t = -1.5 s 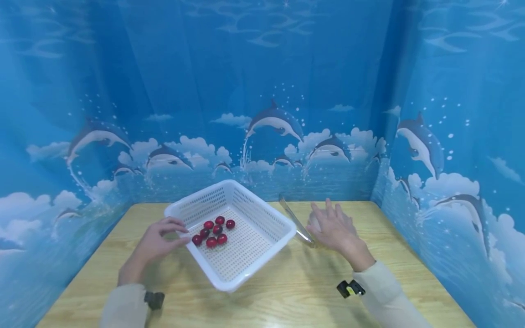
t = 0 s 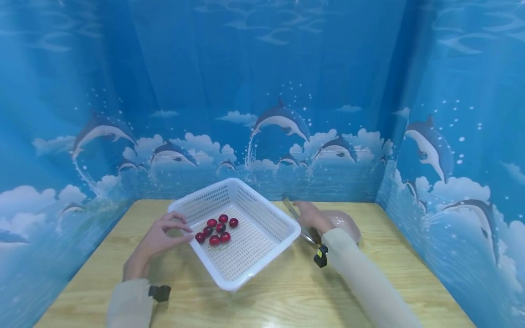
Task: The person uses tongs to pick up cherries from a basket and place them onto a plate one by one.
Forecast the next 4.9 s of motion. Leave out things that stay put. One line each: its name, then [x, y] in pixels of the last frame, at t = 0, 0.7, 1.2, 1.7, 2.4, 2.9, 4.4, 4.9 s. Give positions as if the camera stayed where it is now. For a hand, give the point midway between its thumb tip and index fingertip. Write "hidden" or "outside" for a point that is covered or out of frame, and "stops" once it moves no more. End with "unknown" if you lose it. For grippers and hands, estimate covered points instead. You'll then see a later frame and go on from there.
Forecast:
metal tongs: [300, 221] [298, 218] [297, 216] [295, 212] [291, 190] [279, 194] [261, 202] [254, 207]

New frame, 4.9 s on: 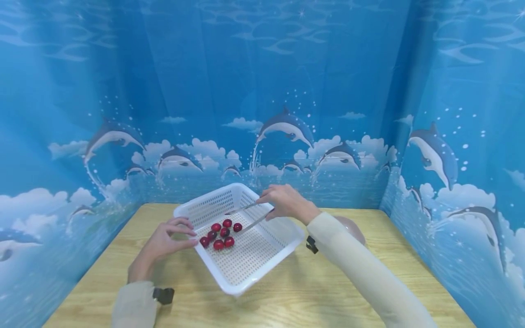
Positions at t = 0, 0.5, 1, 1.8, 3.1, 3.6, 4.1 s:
metal tongs: [258, 210] [253, 215] [248, 219] [265, 210] [312, 205] [333, 207] [351, 211]
red cherry: [229, 242] [229, 242] [228, 241] [238, 224] [276, 214] [299, 212] [314, 214]
right hand: [259, 213] [252, 218] [247, 222] [266, 212] [308, 208] [333, 209] [349, 213]

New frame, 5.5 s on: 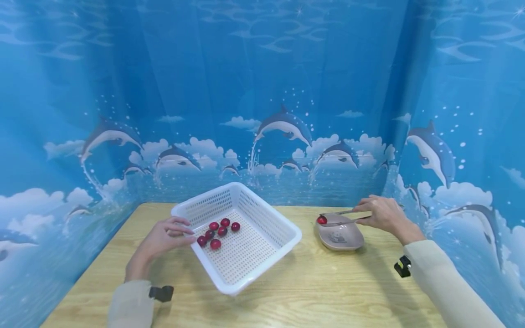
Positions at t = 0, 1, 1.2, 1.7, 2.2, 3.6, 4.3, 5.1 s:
metal tongs: [356, 216] [359, 219] [355, 217] [344, 209] [316, 201] [255, 211] [249, 214] [234, 225]
right hand: [354, 218] [358, 222] [353, 220] [339, 211] [312, 204] [250, 214] [244, 220] [233, 226]

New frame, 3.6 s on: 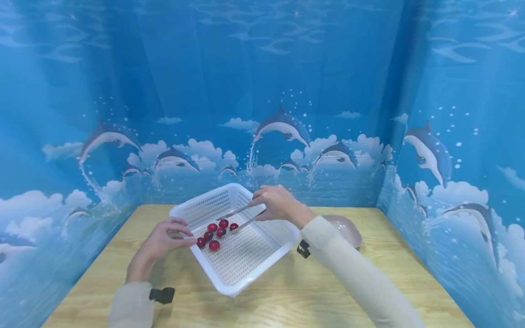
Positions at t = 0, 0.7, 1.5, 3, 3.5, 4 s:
metal tongs: [253, 211] [247, 215] [233, 226] [239, 215] [252, 214] [269, 211]
red cherry: [214, 246] [214, 246] [214, 246] [212, 230] [222, 229] [238, 222]
right hand: [248, 215] [243, 220] [232, 227] [238, 216] [250, 215] [267, 212]

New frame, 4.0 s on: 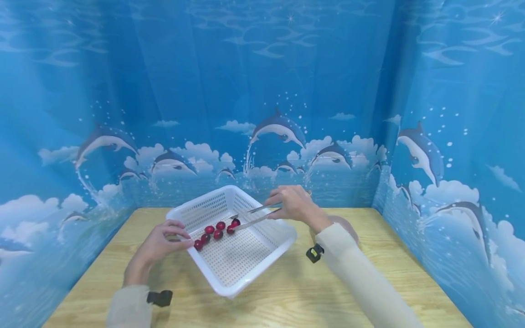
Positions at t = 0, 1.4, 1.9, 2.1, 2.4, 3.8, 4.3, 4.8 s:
metal tongs: [266, 211] [326, 210] [348, 214] [357, 215] [366, 218] [365, 219] [350, 210] [331, 204]
red cherry: [235, 223] [288, 214] [311, 217] [320, 216] [330, 218] [331, 229] stops
right hand: [264, 213] [321, 212] [344, 216] [353, 217] [362, 220] [358, 221] [345, 213] [326, 207]

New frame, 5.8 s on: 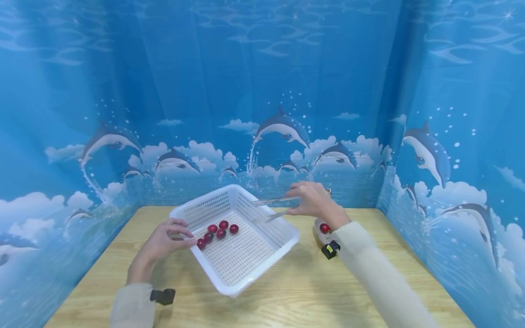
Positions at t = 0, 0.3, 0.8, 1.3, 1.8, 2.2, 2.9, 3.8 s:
metal tongs: [287, 205] [275, 207] [256, 211] [247, 216] [245, 217] [247, 215] [254, 210] [282, 209]
red cherry: [234, 229] [234, 229] [234, 229] [234, 229] [234, 228] [233, 224] [235, 219] [252, 215]
right hand: [283, 207] [270, 209] [254, 212] [247, 215] [246, 216] [247, 215] [252, 212] [276, 209]

